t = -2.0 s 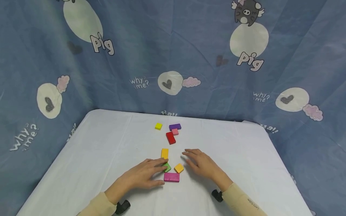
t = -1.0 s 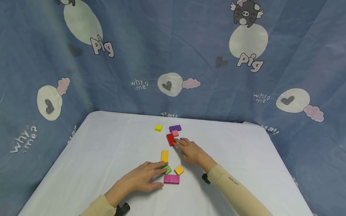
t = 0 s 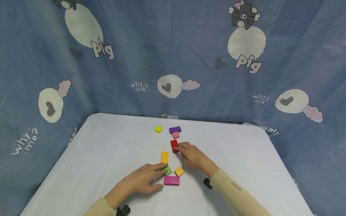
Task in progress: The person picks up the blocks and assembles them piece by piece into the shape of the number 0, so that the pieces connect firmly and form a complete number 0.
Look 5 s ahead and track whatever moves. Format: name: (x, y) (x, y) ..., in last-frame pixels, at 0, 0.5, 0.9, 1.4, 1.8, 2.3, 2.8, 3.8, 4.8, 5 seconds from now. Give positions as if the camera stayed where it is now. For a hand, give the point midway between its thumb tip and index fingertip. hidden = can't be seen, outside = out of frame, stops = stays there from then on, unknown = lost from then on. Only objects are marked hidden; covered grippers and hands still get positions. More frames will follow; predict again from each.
red rectangular block: (175, 146) (177, 148) (178, 149) (178, 150) (179, 152) (179, 153) (180, 153) (180, 155) (181, 157) (181, 158)
right hand: (172, 152) (174, 153) (175, 155) (176, 155) (177, 157) (177, 158) (177, 158) (177, 158) (178, 161) (178, 161)

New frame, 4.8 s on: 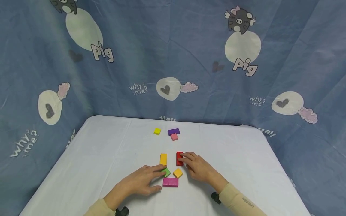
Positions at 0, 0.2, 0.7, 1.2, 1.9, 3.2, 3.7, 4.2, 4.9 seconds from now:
right hand: (177, 162) (177, 163) (178, 164) (178, 164) (178, 165) (173, 180) (172, 182) (171, 185) (171, 186)

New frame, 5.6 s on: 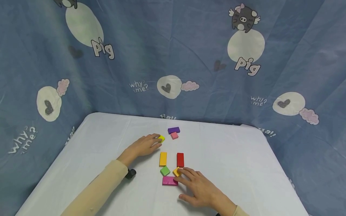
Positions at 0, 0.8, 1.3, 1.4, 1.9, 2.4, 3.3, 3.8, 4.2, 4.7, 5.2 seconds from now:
bright yellow square block: (161, 139) (162, 142) (163, 143) (163, 143) (164, 143) (165, 145) (165, 147) stops
left hand: (157, 142) (154, 146) (155, 146) (155, 146) (156, 146) (157, 147) (156, 150) stops

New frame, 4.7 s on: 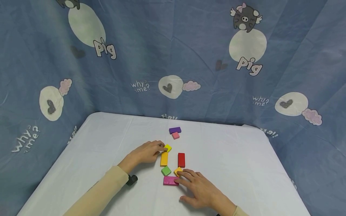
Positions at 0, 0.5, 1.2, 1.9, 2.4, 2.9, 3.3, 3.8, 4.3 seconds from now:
light pink square block: (176, 136) (176, 136) (176, 136) (176, 136) (179, 138) (179, 138) (180, 140) (181, 142) (181, 143)
left hand: (158, 151) (157, 151) (161, 180) stops
right hand: (171, 188) (171, 187) (183, 154) (172, 141) (175, 141) (176, 143) (176, 143) (176, 145) (176, 146)

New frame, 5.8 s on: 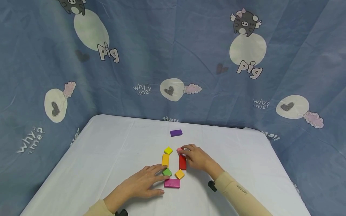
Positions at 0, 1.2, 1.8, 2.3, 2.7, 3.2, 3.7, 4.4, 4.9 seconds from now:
left hand: (162, 184) (162, 184) (159, 177) (156, 149) (161, 143) (163, 140) (165, 138) stops
right hand: (177, 153) (177, 155) (176, 167) (173, 187) (172, 189) stops

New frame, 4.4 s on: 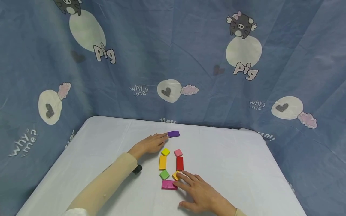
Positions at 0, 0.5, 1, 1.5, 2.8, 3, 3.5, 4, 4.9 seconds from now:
dark purple rectangular block: (174, 134) (173, 134) (171, 134) (171, 135) (171, 139) (170, 140) (171, 140) (171, 142) (171, 143)

